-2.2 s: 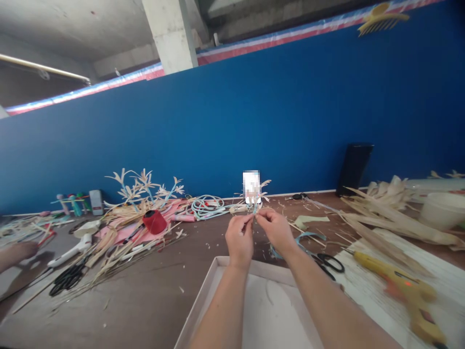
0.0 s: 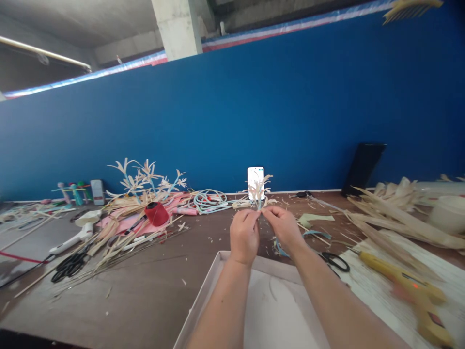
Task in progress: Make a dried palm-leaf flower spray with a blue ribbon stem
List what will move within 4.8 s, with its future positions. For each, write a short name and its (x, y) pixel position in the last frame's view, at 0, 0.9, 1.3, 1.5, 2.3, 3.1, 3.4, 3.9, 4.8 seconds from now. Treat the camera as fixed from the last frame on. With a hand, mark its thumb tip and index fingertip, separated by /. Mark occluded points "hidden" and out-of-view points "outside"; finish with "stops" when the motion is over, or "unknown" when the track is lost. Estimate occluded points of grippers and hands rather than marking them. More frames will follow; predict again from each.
dried palm-leaf flower spray: (259, 194) (259, 198) (260, 197) (260, 196) (259, 197) (254, 196) (253, 192) (247, 196) (250, 195)
light blue ribbon: (280, 248) (280, 248) (281, 247) (281, 247) (280, 247) (277, 245) (275, 234) (276, 242) (276, 242)
yellow hot glue gun: (408, 283) (408, 283) (408, 283) (408, 283) (408, 283) (408, 283) (408, 283) (408, 283) (436, 275)
left hand: (256, 217)/(262, 212) (256, 212)/(259, 215) (260, 214)/(262, 219) (258, 215)/(260, 219) (258, 214)/(258, 219) (254, 213)/(256, 216) (251, 213)/(254, 216) stops
right hand: (263, 209)/(260, 213) (263, 210)/(260, 213) (264, 210)/(260, 214) (263, 210)/(259, 213) (261, 213)/(256, 213) (259, 213)/(256, 211) (264, 209)/(260, 206) (371, 247)/(362, 238) (426, 287)/(430, 288)

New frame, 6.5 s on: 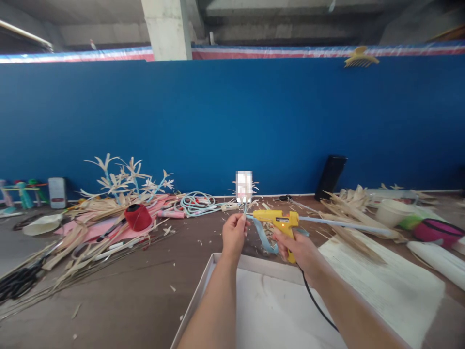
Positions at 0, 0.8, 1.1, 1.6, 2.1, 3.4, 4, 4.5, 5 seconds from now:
yellow hot glue gun: (282, 222) (281, 221) (281, 222) (280, 222) (280, 223) (350, 248) (379, 269) (378, 271) (371, 267)
right hand: (274, 228)/(276, 240) (272, 227)/(281, 248) (271, 228)/(282, 248) (270, 229)/(281, 249) (269, 232)/(274, 243) (337, 259)/(345, 262) (368, 273)/(369, 270) (376, 281)/(384, 281) (359, 242)/(359, 236)

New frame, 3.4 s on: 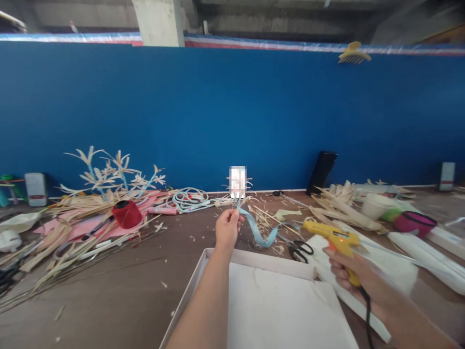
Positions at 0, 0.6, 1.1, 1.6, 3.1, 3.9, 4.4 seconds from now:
dried palm-leaf flower spray: (238, 194) (240, 194) (240, 194) (240, 195) (239, 191) (246, 190) (247, 190)
light blue ribbon: (258, 238) (260, 238) (259, 238) (260, 239) (249, 208) (264, 233) (263, 234)
yellow hot glue gun: (338, 240) (363, 259) (362, 260) (354, 256) stops
right hand: (325, 251)/(332, 253) (353, 263)/(354, 260) (360, 270)/(367, 269) (346, 234)/(346, 229) (258, 209)/(247, 203) (245, 208)/(246, 210) (245, 210)/(245, 211)

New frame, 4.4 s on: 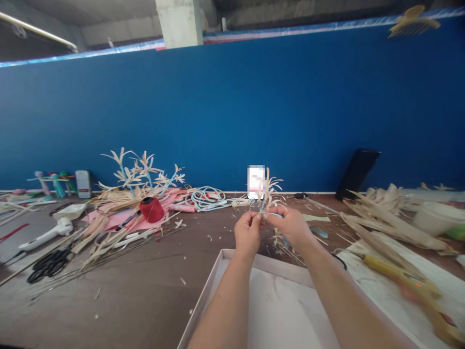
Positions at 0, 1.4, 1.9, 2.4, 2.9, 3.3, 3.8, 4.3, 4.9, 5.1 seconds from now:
dried palm-leaf flower spray: (267, 192) (272, 194) (276, 192) (277, 191) stops
right hand: (265, 214)/(265, 215) (264, 210)/(264, 217) (269, 209)/(268, 215) (270, 209)/(269, 215) (269, 212)/(267, 214) (268, 212)/(266, 212) (269, 211)/(266, 213) (273, 210)/(269, 210) (271, 212)/(269, 215) (270, 213)/(268, 215)

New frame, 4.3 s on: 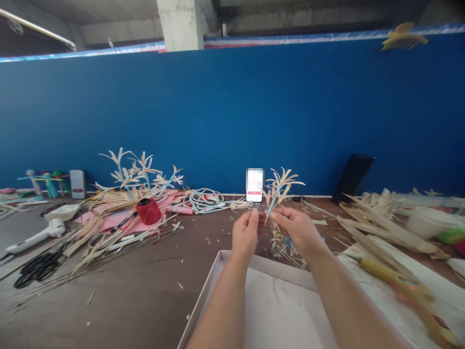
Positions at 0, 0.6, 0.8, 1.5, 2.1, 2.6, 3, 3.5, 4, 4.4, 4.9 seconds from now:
dried palm-leaf flower spray: (278, 191) (275, 192) (274, 192) (273, 191) (277, 192) (273, 192) (264, 188) (260, 186) (259, 188) (262, 187) (268, 184)
light blue ribbon: (288, 242) hidden hidden hidden (289, 241) (286, 242) (282, 237) (278, 233) (279, 233) stops
left hand: (255, 210)/(264, 216) (265, 219)/(267, 227) (263, 220)/(267, 226) (264, 223)/(266, 229) (261, 214)/(268, 219) (268, 218)/(269, 225) (258, 212)/(262, 218) (256, 205)/(260, 208) (256, 208)/(259, 210) (257, 208)/(261, 210) (260, 208)/(263, 206)
right hand: (272, 213)/(268, 213) (270, 215)/(268, 218) (269, 216)/(267, 218) (267, 214)/(266, 218) (274, 212)/(272, 216) (272, 214)/(267, 217) (264, 208)/(259, 209) (261, 201)/(258, 203) (262, 205)/(258, 205) (260, 200)/(259, 206) (265, 199)/(263, 204)

